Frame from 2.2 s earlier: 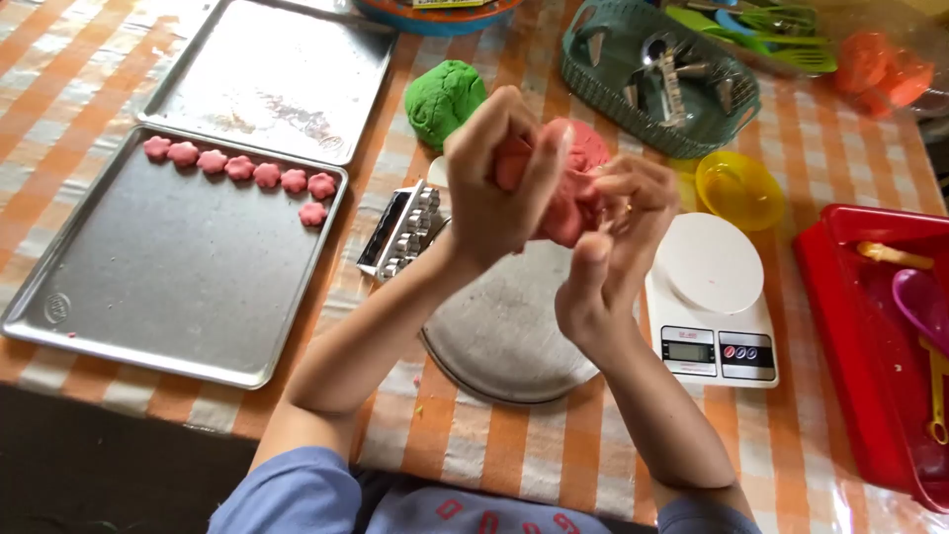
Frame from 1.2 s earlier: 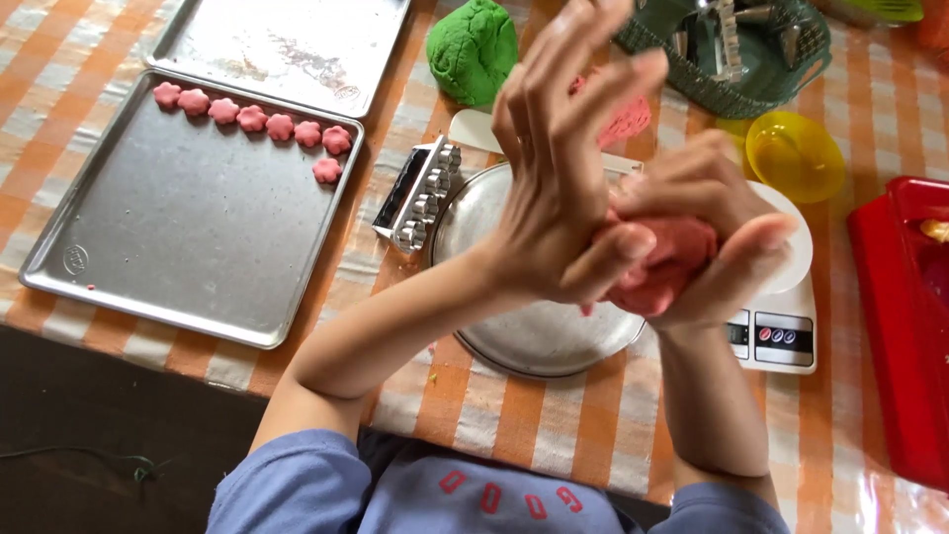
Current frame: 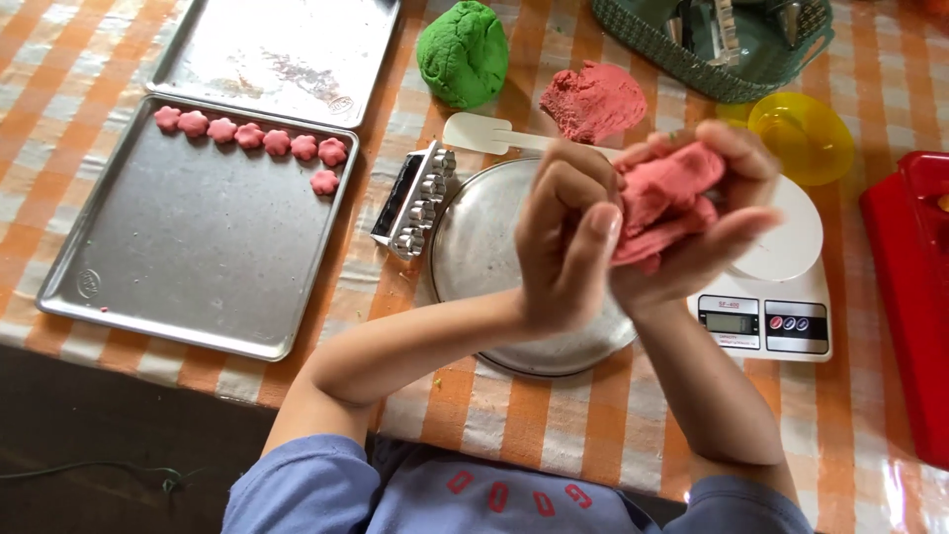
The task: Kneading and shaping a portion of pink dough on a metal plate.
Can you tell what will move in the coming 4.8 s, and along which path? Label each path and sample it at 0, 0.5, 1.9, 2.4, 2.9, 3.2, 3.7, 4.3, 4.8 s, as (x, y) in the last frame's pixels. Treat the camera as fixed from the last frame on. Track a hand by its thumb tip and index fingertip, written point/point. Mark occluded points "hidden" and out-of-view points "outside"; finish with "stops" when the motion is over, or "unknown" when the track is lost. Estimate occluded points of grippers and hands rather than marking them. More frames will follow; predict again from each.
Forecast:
smooth pink dough portion: (663, 202) (593, 251) (693, 239) (561, 283) (606, 291) (710, 246) (628, 190) (745, 247) (624, 160)
left hand: (604, 211)/(601, 226) (618, 132)/(606, 162) (707, 259)/(734, 236) (571, 214)/(567, 244) (596, 236)/(597, 220) (736, 299)/(747, 199) (607, 134)/(605, 126) (702, 299)/(702, 200) (626, 183)/(615, 103)
right hand: (769, 231)/(701, 146) (668, 216)/(652, 265) (781, 143)/(709, 159) (716, 276)/(610, 167) (664, 333)/(637, 275) outside/(834, 116) (639, 278)/(648, 113) outside/(796, 249) (659, 230)/(725, 163)

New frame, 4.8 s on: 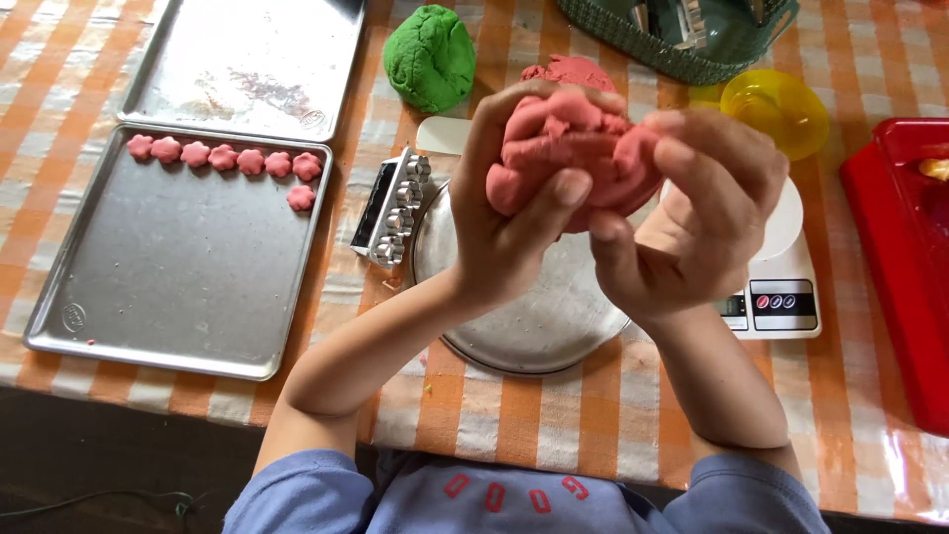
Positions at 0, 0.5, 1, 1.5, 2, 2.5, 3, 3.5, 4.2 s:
smooth pink dough portion: (571, 156) (615, 268) (611, 244) (592, 252) (653, 204) (619, 110) (657, 215) (611, 269) (607, 296)
left hand: (574, 179)/(560, 99) (610, 220)/(591, 241) (575, 166)/(589, 194) (569, 319)/(549, 136) (661, 278)/(652, 142) (571, 188)/(589, 51) (673, 303)/(647, 204) (607, 203)/(648, 220) (616, 334)/(597, 362)
right hand: (612, 223)/(668, 151) (695, 260)/(638, 247) (754, 377)/(679, 280) (626, 298)/(559, 219) outside/(787, 152) (634, 196)/(663, 55) (791, 257)/(677, 245) (647, 375)/(647, 250) (691, 334)/(574, 228)

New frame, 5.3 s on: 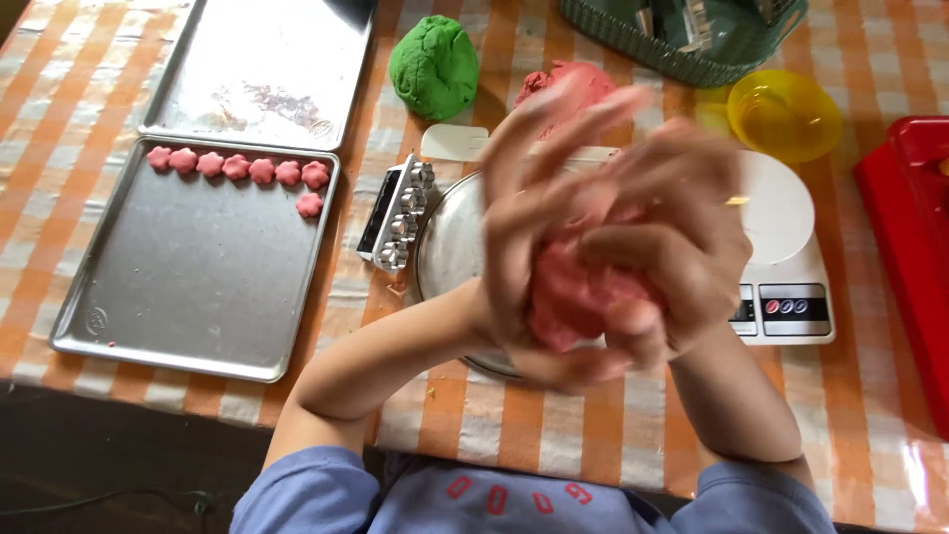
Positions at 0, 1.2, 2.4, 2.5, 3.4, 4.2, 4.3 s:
smooth pink dough portion: (586, 282) (558, 320) (482, 214) (455, 166) (590, 310) (525, 301) (526, 303)
left hand: (588, 350)/(603, 181) (674, 262)/(660, 220) (426, 170)/(462, 221) (384, 104)/(426, 155) (554, 343)/(630, 181) (529, 427)/(543, 342) (543, 310)/(506, 362)
right hand: (632, 324)/(590, 238) (589, 395)/(524, 276) (499, 399)/(566, 170) (454, 402)/(517, 215) (711, 392)/(631, 330) (700, 332)/(675, 330) (610, 376)/(610, 292)

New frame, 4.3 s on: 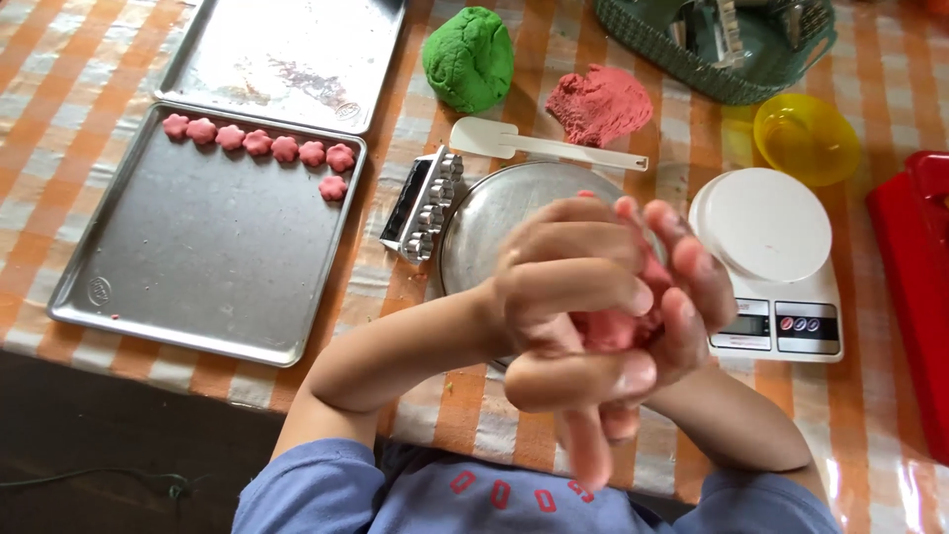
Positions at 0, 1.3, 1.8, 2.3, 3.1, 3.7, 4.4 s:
smooth pink dough portion: (615, 301) (618, 289) (575, 203) (635, 271) (616, 359) (649, 312) (606, 240)
left hand: (649, 307)/(622, 357) (608, 341)/(636, 299) (513, 104)/(554, 117) (622, 159)/(619, 227) (588, 204)/(701, 158) (664, 227)/(682, 178) (633, 195)/(636, 221)
right hand: (684, 379)/(692, 296) (729, 205)/(709, 160) (593, 310)/(623, 186) (721, 315)/(663, 289) (653, 417)/(575, 337) (674, 358)/(639, 327) (747, 348)/(716, 207)

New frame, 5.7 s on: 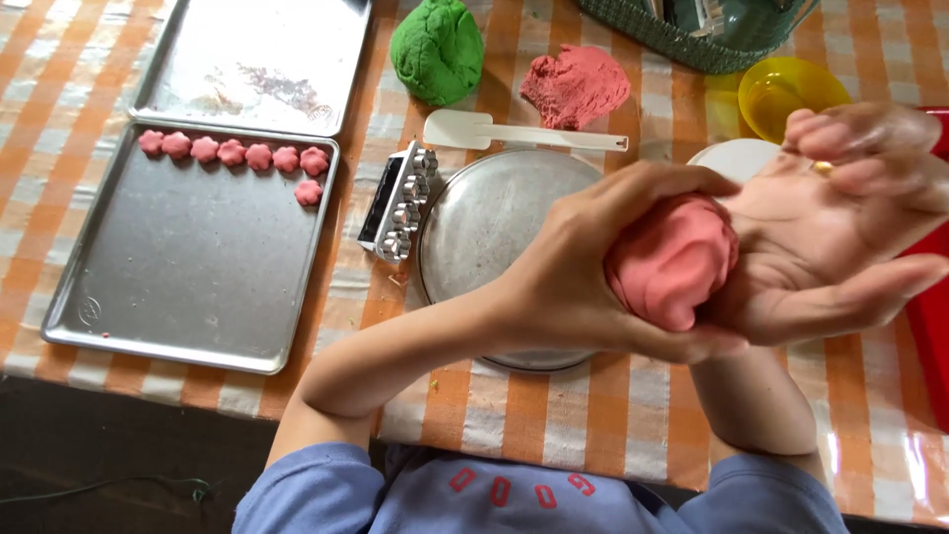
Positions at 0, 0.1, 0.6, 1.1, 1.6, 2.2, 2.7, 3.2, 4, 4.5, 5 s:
smooth pink dough portion: (670, 261) (656, 254) (586, 219) (751, 238) (634, 291) (609, 150) (691, 235) (620, 364) (571, 280) (558, 301) (596, 357)
left hand: (722, 355)/(726, 183) (707, 322)/(697, 206) (614, 298)/(599, 167) (732, 352)/(787, 294) (679, 316)/(682, 267) (606, 227)/(606, 54) (701, 326)/(699, 122) (599, 342)/(741, 271) (596, 166)/(599, 241) (607, 428)/(574, 408) (671, 504)/(674, 494)
right hand: (938, 275)/(843, 183) outside/(864, 164) (715, 249)/(611, 113) (839, 187)/(804, 195) (762, 132)/(645, 122) (637, 237)/(641, 106) (780, 237)/(731, 218) (657, 414)/(616, 362) (663, 401)/(700, 361) (694, 428)/(604, 251) (621, 381)/(551, 347)

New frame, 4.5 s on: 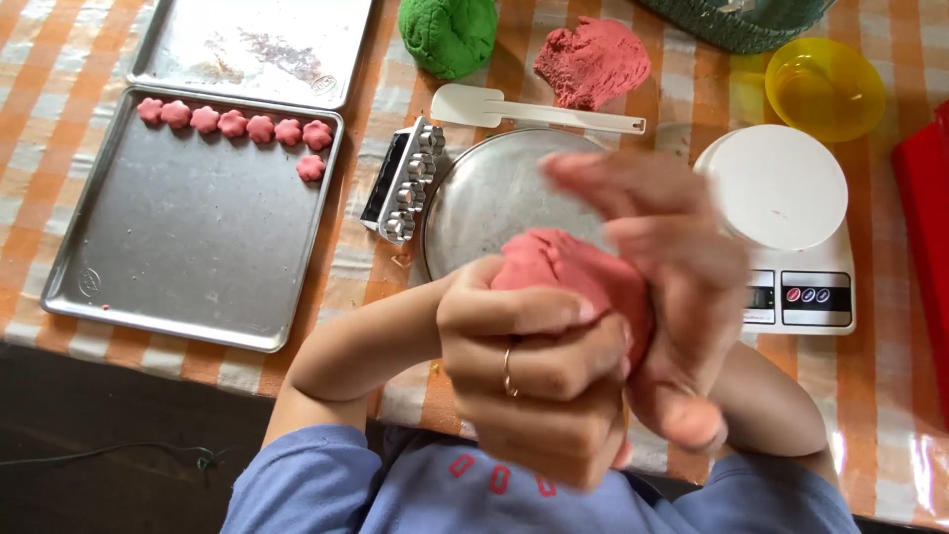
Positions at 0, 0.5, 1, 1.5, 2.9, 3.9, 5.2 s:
smooth pink dough portion: (575, 294) (607, 351) (655, 249) (495, 156) (542, 237) (530, 261) (560, 223)
left hand: (624, 432)/(586, 406) (676, 501)/(679, 491) unknown
right hand: (723, 440)/(629, 242) (643, 385)/(564, 340) (749, 204)/(646, 230) (614, 273)/(525, 126) (494, 154)/(492, 142) (504, 195)/(484, 205) (583, 181)/(570, 187)

